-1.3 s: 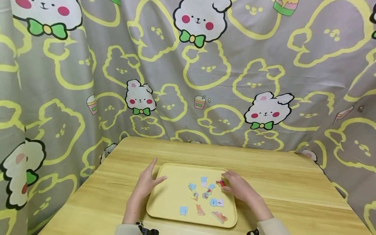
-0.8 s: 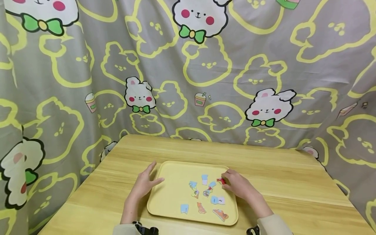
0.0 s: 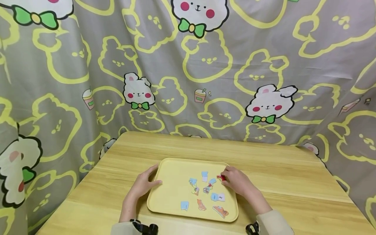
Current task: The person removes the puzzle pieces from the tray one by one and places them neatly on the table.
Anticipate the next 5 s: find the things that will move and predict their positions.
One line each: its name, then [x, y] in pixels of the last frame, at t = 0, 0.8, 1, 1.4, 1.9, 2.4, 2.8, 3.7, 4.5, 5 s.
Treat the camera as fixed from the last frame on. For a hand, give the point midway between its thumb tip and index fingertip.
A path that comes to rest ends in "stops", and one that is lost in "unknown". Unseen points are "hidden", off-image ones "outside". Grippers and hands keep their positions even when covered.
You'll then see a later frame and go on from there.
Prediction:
red puzzle piece: [222, 177] [222, 177] [221, 178] [219, 177] [217, 172] [218, 171] [221, 171] [229, 173] [238, 174] [242, 174]
right hand: [223, 180] [223, 181] [222, 181] [219, 180] [217, 176] [218, 175] [220, 176] [229, 177] [238, 179] [243, 179]

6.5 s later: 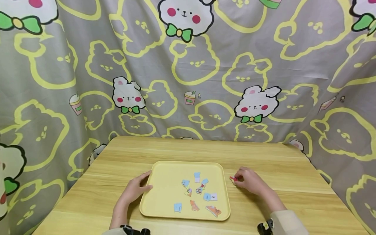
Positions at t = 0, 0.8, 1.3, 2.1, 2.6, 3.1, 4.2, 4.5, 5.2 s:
blue and white puzzle piece with dark marks: [211, 196] [211, 196] [211, 196] [211, 196] [211, 196] [210, 196] [209, 189] [210, 185] [213, 182]
right hand: [235, 183] [234, 179] [228, 179] [217, 191] [214, 199] [214, 199] [214, 193] [215, 190] [217, 188]

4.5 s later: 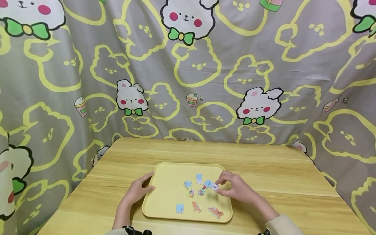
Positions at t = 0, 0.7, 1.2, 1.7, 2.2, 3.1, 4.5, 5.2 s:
blue and white puzzle piece with dark marks: [212, 186] [215, 183] [220, 182] [227, 181] [235, 181] [247, 180] [251, 183] [251, 184]
right hand: [216, 191] [218, 189] [223, 188] [230, 188] [239, 187] [251, 187] [255, 189] [255, 190]

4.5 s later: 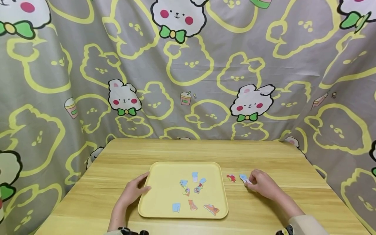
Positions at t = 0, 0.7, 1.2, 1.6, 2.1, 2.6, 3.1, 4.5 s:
long triangular orange puzzle piece: [211, 209] [211, 209] [211, 209] [211, 209] [211, 209] [211, 209] [211, 209] [212, 195]
right hand: [249, 185] [249, 186] [246, 183] [239, 182] [227, 188] [218, 200] [213, 209] [211, 199]

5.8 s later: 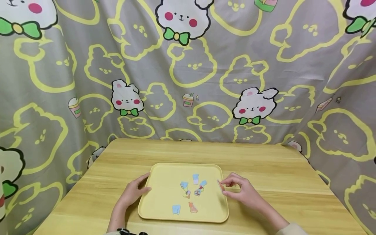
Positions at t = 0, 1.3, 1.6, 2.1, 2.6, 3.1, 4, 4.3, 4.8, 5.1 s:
long triangular orange puzzle piece: [222, 187] [239, 183] [242, 182] [248, 181] [255, 180] [255, 181] [256, 184] stops
right hand: [222, 190] [240, 185] [243, 184] [249, 183] [256, 183] [258, 184] [259, 188] stops

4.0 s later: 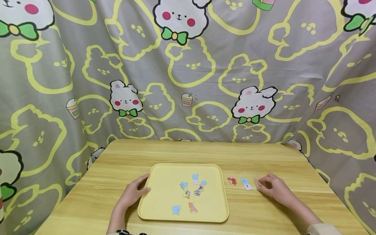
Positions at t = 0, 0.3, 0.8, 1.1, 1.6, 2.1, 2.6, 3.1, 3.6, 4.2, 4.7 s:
right hand: [259, 187] [259, 188] [259, 188] [259, 188] [253, 183] [236, 181] [220, 184] [207, 188] [202, 191] [201, 190] [199, 186]

